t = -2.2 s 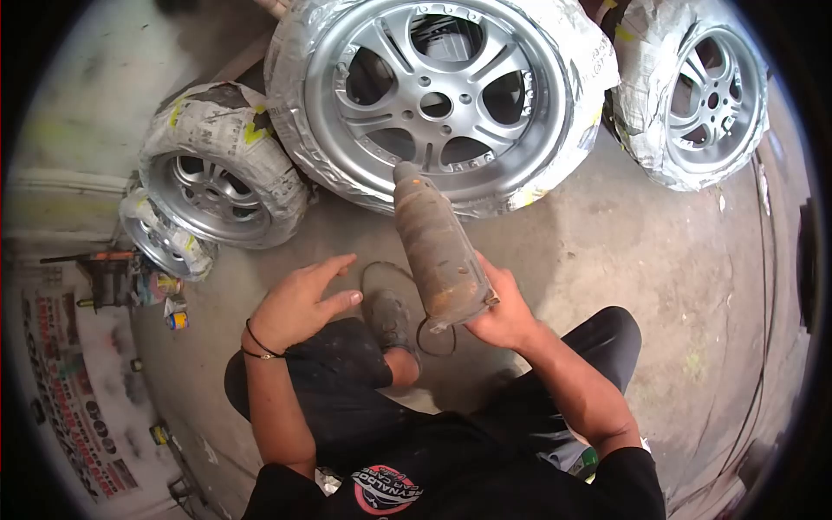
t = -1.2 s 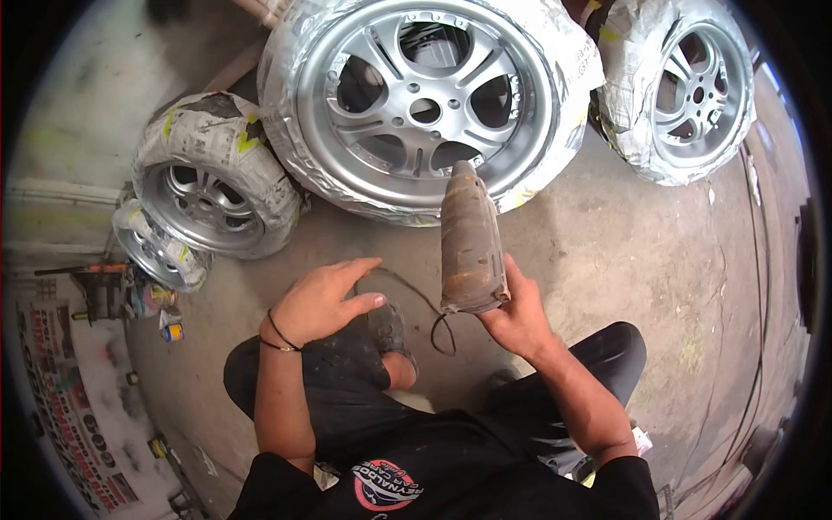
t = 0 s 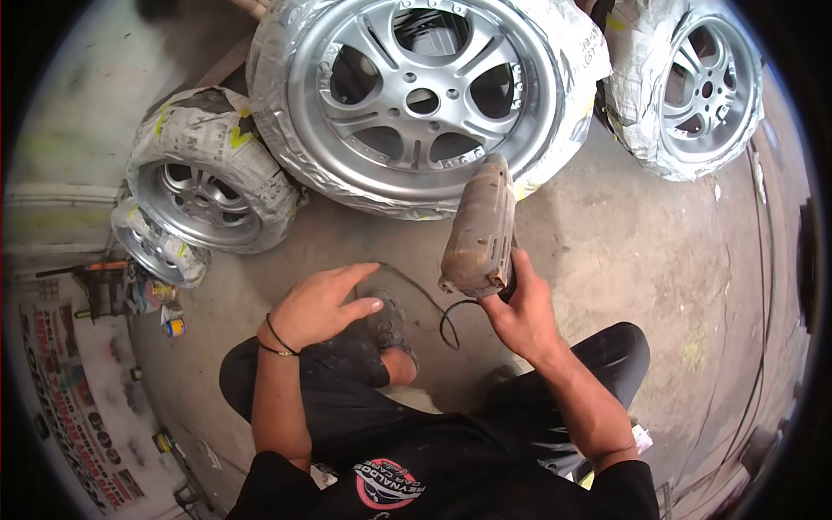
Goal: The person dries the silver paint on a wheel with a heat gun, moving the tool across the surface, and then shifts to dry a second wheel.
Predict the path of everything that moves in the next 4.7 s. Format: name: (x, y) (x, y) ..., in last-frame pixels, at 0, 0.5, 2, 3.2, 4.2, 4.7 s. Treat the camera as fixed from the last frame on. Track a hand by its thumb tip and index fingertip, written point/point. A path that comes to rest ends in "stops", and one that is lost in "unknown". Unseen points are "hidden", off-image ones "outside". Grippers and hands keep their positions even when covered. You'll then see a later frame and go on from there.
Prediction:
worn metal corded heat gun: (481, 231) (488, 219) (451, 258) (449, 287) (479, 239) (474, 256)
left hand: (376, 305)/(374, 266) (374, 305)/(372, 267) (381, 302)/(379, 263) (391, 302)/(383, 274) (394, 306)/(381, 303) (406, 301)/(386, 300)
right hand: (479, 288)/(502, 254) (489, 280)/(515, 240) (459, 318)/(463, 271) (457, 352)/(465, 297) (471, 302)/(469, 284) (472, 315)/(478, 274)

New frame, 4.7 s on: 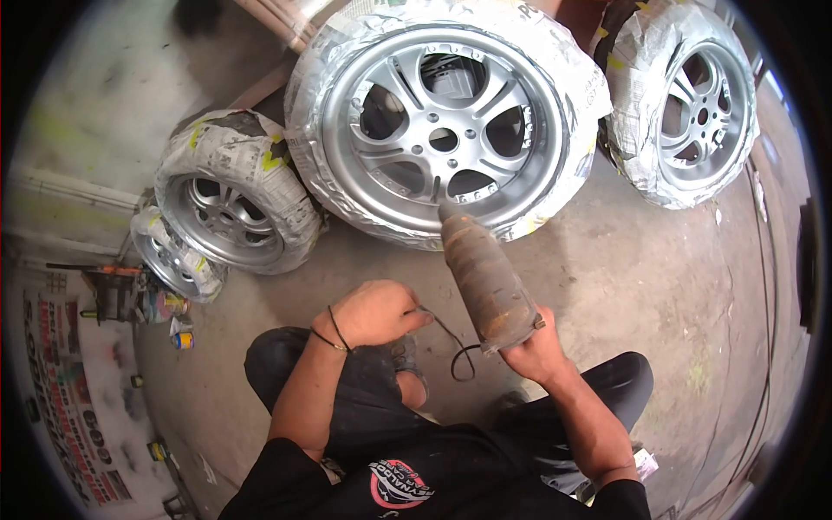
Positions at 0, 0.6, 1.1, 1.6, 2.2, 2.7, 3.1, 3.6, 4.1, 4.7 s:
worn metal corded heat gun: (487, 279) (483, 285) (509, 251) (642, 282) hidden (766, 220) (770, 195) (783, 216) (789, 221) hidden
left hand: (425, 319)/(406, 319) (419, 322)/(399, 320) (451, 248)/(466, 172) (488, 20)/outside outside (709, 341)/(714, 301) (696, 365)/(697, 326) (656, 336)/(653, 306) (716, 485)/(729, 450) (724, 433)/(712, 423)
right hand: (485, 332)/(490, 295) (487, 332)/(490, 294) (511, 309)/(531, 267) (625, 336)/(638, 308) (783, 272)/(773, 273) (755, 239)/(743, 235) (756, 197)/(749, 205) (772, 227)/(766, 235) (778, 220)/(772, 228) (794, 192)/(790, 200)

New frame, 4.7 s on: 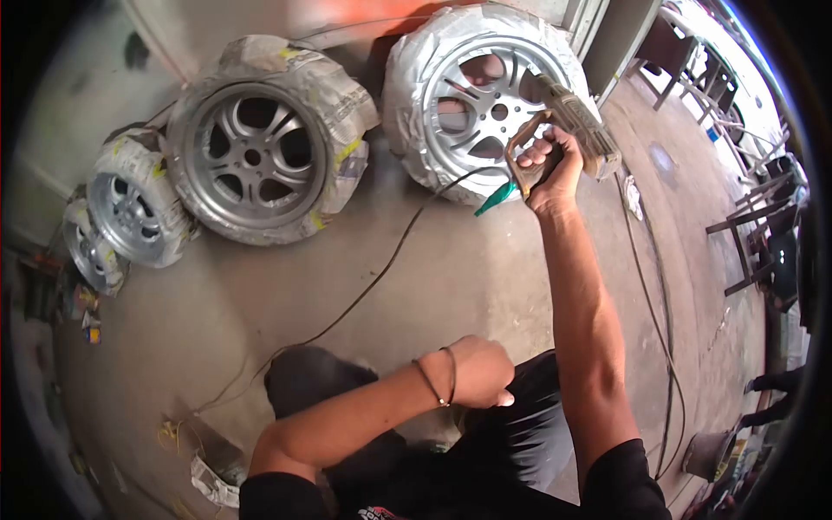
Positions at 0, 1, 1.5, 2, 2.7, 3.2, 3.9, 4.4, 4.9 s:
worn metal corded heat gun: (572, 127) (544, 108) (538, 121) (540, 138) (535, 153) (558, 150) (558, 167) stops
left hand: (505, 400)/(481, 387) (565, 480)/(564, 474) (538, 469)/(539, 463) (542, 468)/(538, 463) (532, 468)/(543, 460) (545, 468)/(588, 473) (524, 455)/(554, 448) (521, 451)/(552, 447) unknown
right hand: (556, 127)/(551, 137) (514, 130)/(521, 126) (534, 156)/(558, 135) (524, 166)/(531, 163) (526, 167)/(531, 173) (542, 162)/(541, 170) (544, 170)/(549, 179) stops

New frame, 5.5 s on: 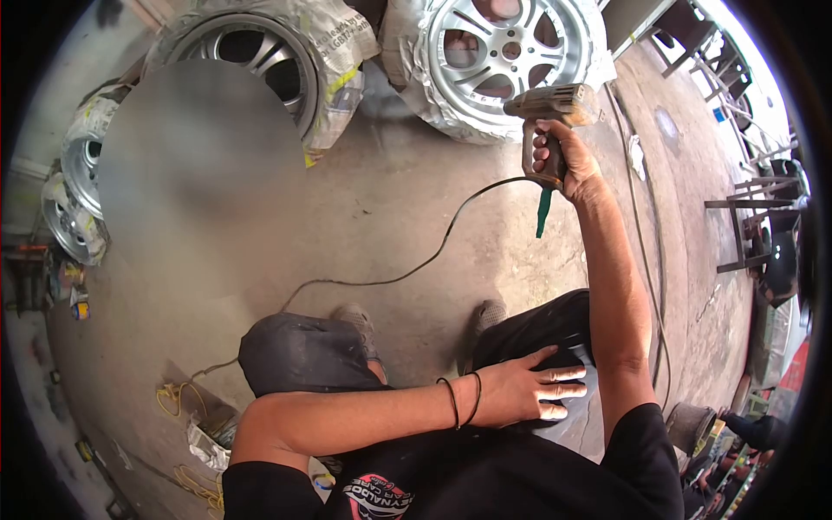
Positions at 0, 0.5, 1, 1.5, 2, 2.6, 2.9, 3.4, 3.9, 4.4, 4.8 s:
worn metal corded heat gun: (554, 110) (554, 110) (574, 106) (564, 107) (556, 98) (560, 90) (558, 92) (567, 94) (560, 95) stops
right hand: (539, 124)/(543, 129) (538, 126)/(541, 135) (556, 132)/(562, 131) (560, 132)/(571, 131) (553, 129)/(565, 124) (562, 125)/(582, 108) (560, 129)/(579, 116) stops

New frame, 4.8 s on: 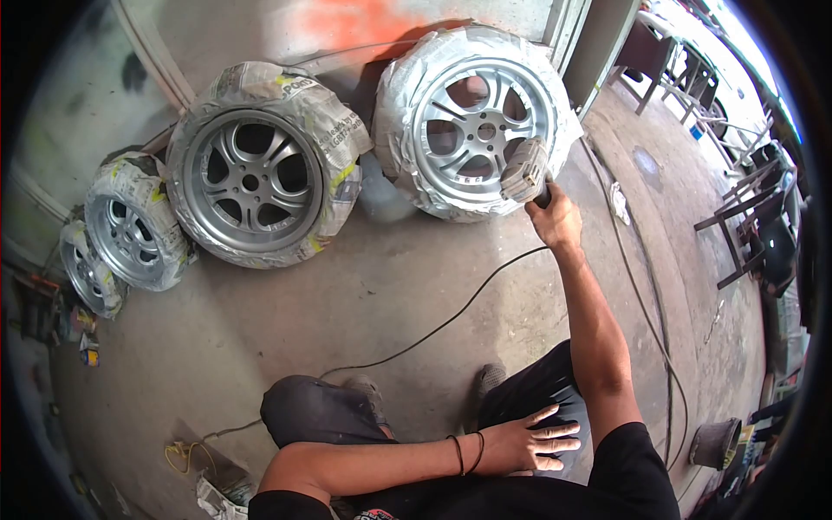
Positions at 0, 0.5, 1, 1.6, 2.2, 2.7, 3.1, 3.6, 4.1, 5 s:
worn metal corded heat gun: (525, 172) (527, 172) (547, 166) (537, 193) (560, 169) (562, 154) (569, 158) (548, 140) (510, 128) (490, 172)
right hand: (530, 206)/(548, 182) (530, 206)/(548, 184) (535, 192)/(548, 186) (531, 204)/(532, 213) (544, 185)/(547, 191) (547, 174)/(548, 177) (550, 165)/(547, 169) (544, 148)/(536, 151) (507, 137)/(497, 140) (486, 179)/(484, 186)

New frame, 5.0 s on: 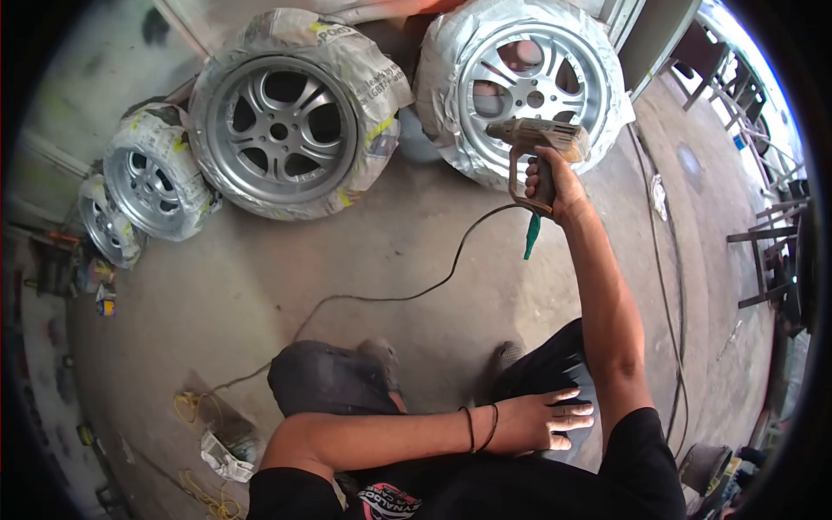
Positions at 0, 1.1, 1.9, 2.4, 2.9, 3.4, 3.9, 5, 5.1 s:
worn metal corded heat gun: (541, 142) (572, 148) (578, 145) (591, 148) (572, 159) (557, 160) (556, 161) (566, 161) (570, 161)
right hand: (536, 149)/(533, 156) (556, 158)/(557, 165) (561, 160)/(560, 166) (573, 162)/(573, 166) (556, 174)/(557, 178) (549, 174)/(549, 178) (547, 175)/(548, 179) (552, 176)/(553, 182) (554, 178)/(555, 183)

